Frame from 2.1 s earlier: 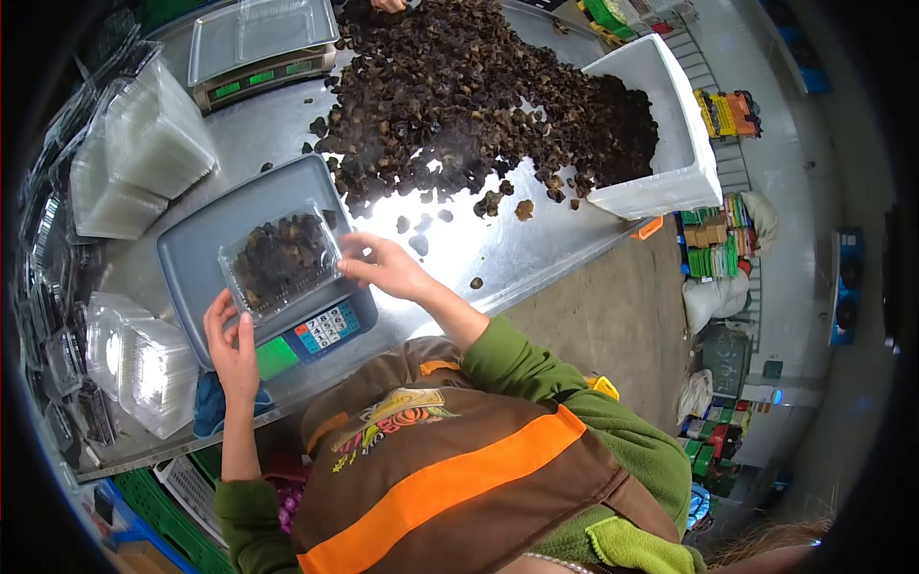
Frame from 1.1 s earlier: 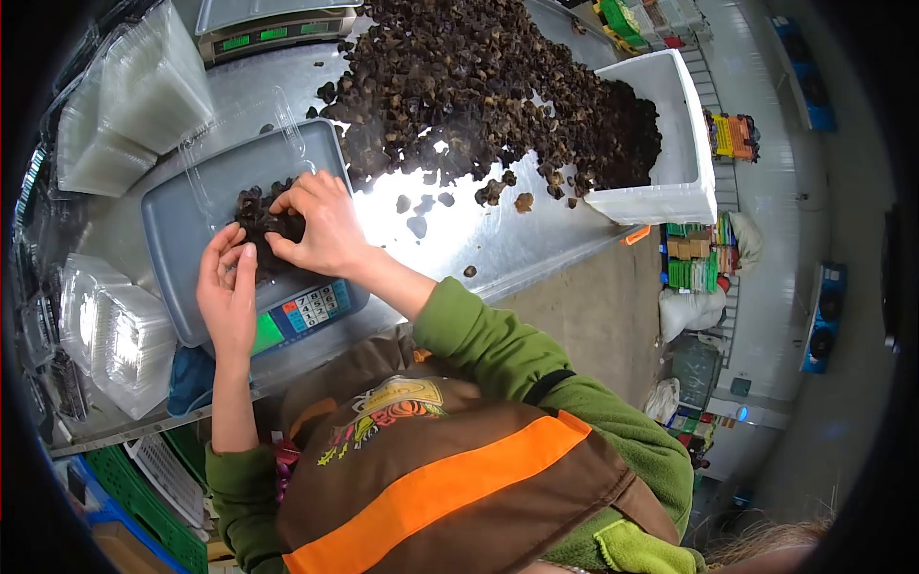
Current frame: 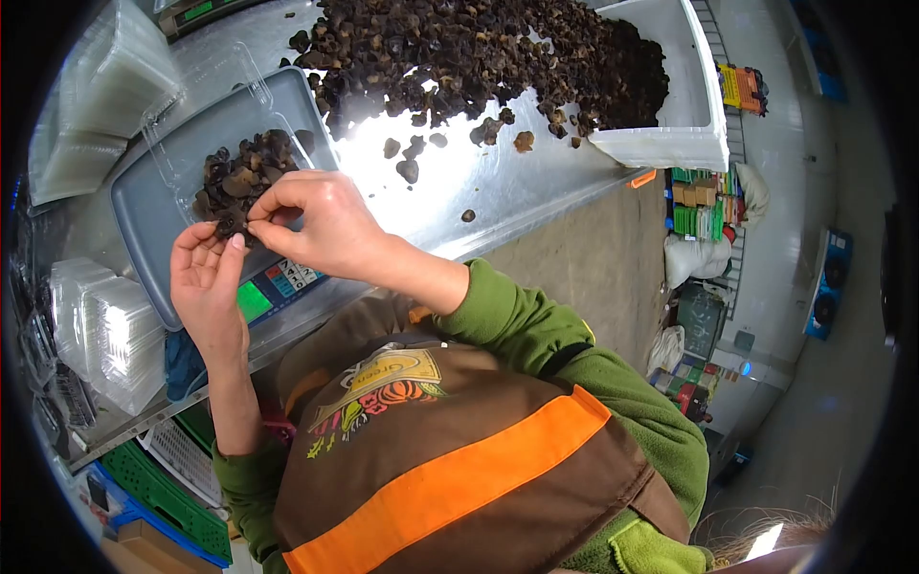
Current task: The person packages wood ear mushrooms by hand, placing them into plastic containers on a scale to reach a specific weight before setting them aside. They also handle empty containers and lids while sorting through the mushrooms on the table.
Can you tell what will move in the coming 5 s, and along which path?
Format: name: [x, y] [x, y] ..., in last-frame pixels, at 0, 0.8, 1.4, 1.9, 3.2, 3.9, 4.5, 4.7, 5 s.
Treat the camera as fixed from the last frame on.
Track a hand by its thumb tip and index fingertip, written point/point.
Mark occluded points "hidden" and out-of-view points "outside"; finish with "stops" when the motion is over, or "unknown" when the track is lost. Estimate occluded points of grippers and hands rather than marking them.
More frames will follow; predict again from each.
clear plastic clamshell container: [241, 169] [241, 169] [241, 169] [241, 169] [244, 177] [242, 203] [46, 214] hidden hidden
left hand: [235, 241]/[214, 223] [244, 239]/[224, 222] [228, 240]/[211, 224] [245, 243]/[221, 226] [131, 129]/[142, 137] [227, 272]/[203, 249] [50, 315]/[55, 308] unknown
right hand: [262, 224]/[265, 217] [265, 231]/[274, 222] [263, 235]/[268, 224] [266, 233]/[274, 224] [418, 121]/[404, 117] [335, 194]/[333, 187] [243, 217]/[235, 192] [277, 224]/[271, 203] [391, 181]/[389, 176]

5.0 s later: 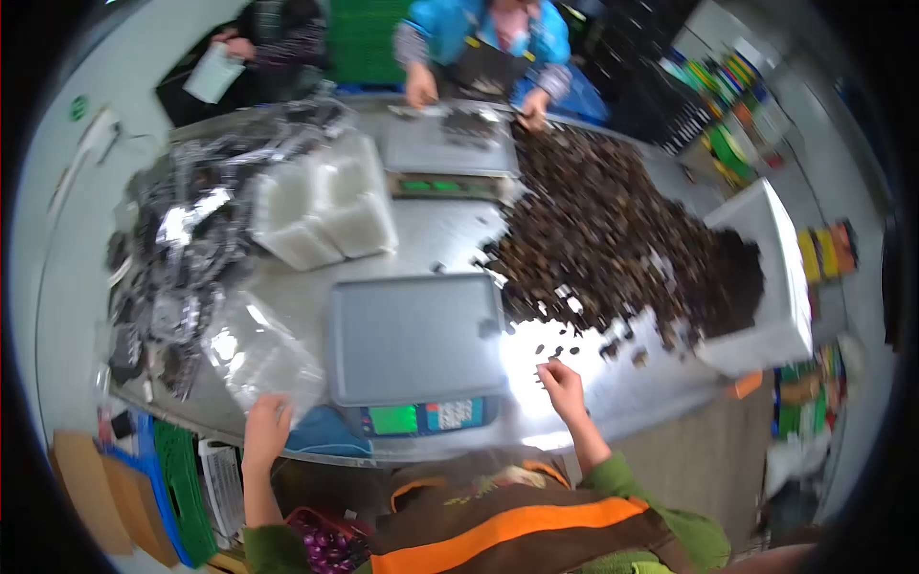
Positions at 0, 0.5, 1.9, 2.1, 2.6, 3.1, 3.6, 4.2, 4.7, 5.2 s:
clear plastic clamshell container: [264, 359] [282, 366] [429, 331] [445, 339] [464, 343] [445, 332] stops
handful of wood ear mushrooms: hidden hidden hidden [538, 274] [549, 309] [447, 346] stops
left hand: [283, 403]/[278, 396] [290, 402]/[267, 404] [457, 381]/[464, 370] [465, 384]/[477, 371] [466, 386]/[471, 331] [465, 369]/[448, 316] [420, 354]/[397, 317] [361, 351]/[348, 337] [390, 297]/[372, 286] [382, 265]/[375, 270]
right hand: [537, 372]/[535, 368] [556, 388]/[568, 376] [524, 269]/[543, 239] [529, 280]/[540, 264] [547, 310]/[560, 295] [465, 360]/[470, 329] [568, 359]/[575, 355] [545, 365]/[554, 353] [556, 359]/[560, 350] [545, 351]/[545, 347]

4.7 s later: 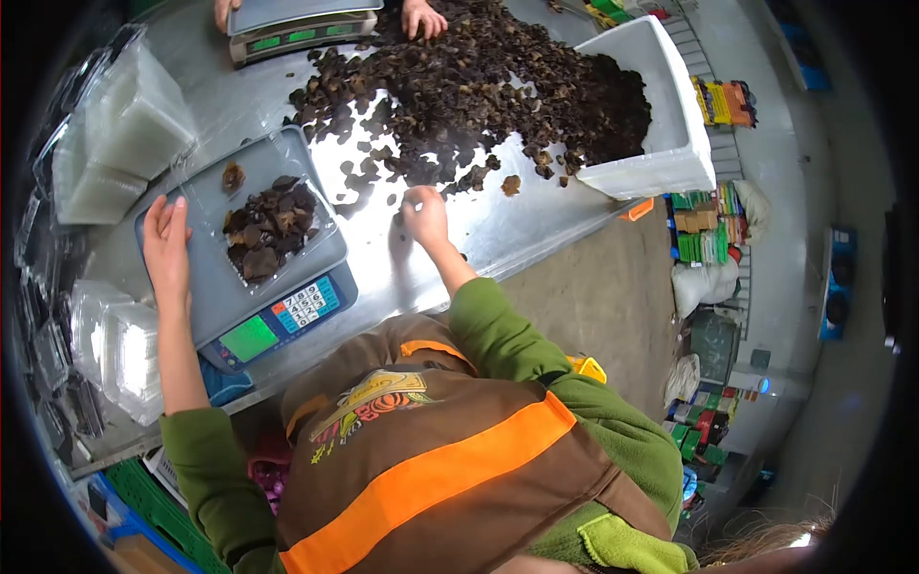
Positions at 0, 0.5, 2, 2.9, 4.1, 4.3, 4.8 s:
clear plastic clamshell container: hidden hidden hidden [121, 333] [218, 248] [225, 237] [90, 265]
handful of wood ear mushrooms: hidden hidden hidden hidden hidden [433, 117] [414, 128]
left hand: [175, 207]/[163, 202] [163, 173]/[169, 181] unknown
right hand: [408, 205]/[410, 195] [392, 199]/[392, 195] [283, 252]/[282, 234] [345, 244]/[345, 233] [413, 130]/[451, 85] [413, 129]/[430, 88] [409, 139]/[415, 113]

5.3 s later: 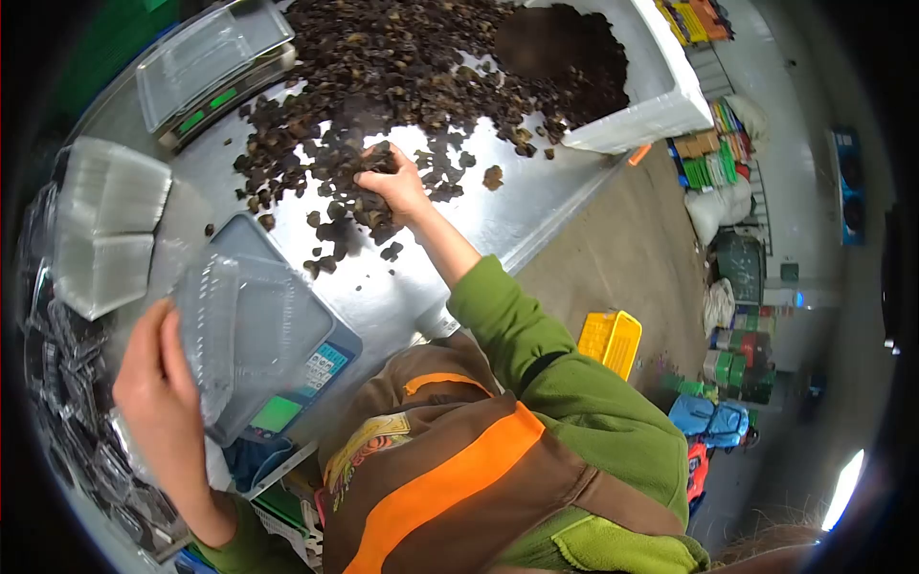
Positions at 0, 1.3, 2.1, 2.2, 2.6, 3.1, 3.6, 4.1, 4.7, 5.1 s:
clear plastic clamshell container: [244, 330] [229, 316] [229, 316] [229, 316] [225, 307] [248, 309] [253, 305] hidden hidden hidden
handful of wood ear mushrooms: [373, 169] [248, 317] [249, 314] [249, 314] [249, 314] [247, 313] [251, 312] hidden hidden hidden
left hand: [166, 321]/[160, 302] [177, 485]/[162, 476] [216, 406]/[220, 409] [220, 392]/[232, 404] [181, 365]/[169, 356] [262, 395]/[239, 379] [266, 380]/[271, 383] [80, 458]/[71, 440] [346, 288]/[349, 275] [541, 309]/[527, 303]
right hand: [357, 177]/[368, 153] [247, 337]/[217, 284] [403, 250]/[408, 226] [412, 254]/[418, 232] [373, 253]/[377, 233] [276, 269]/[277, 253] [297, 284]/[307, 284] [246, 339]/[245, 324] [461, 328]/[457, 325] [517, 352]/[514, 345]

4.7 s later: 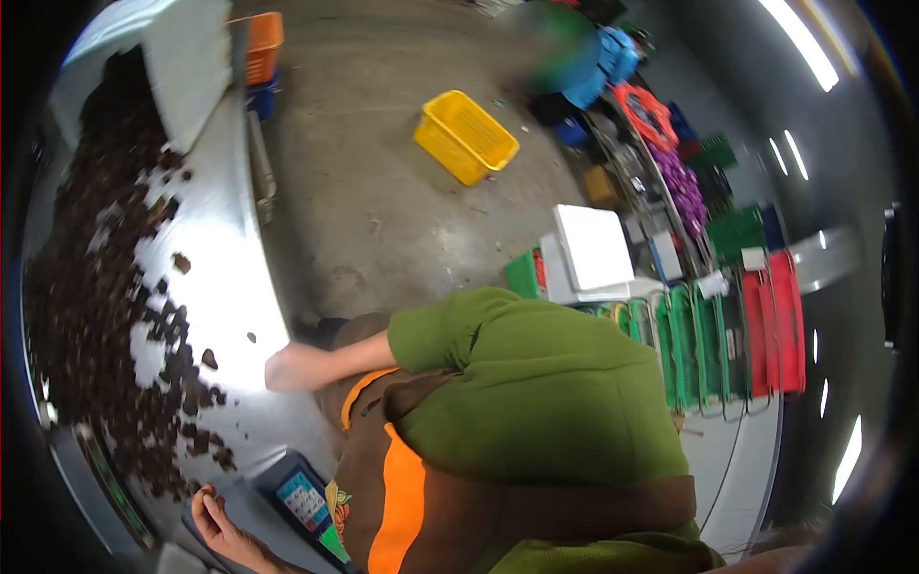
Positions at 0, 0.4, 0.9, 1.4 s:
left hand: [208, 501]/[204, 489] [271, 303]/[269, 308] [357, 186]/[358, 190] [323, 187]/[321, 198]
right hand: [275, 389]/[274, 387] [337, 314]/[331, 312] [411, 266]/[413, 266] [400, 242]/[410, 244]

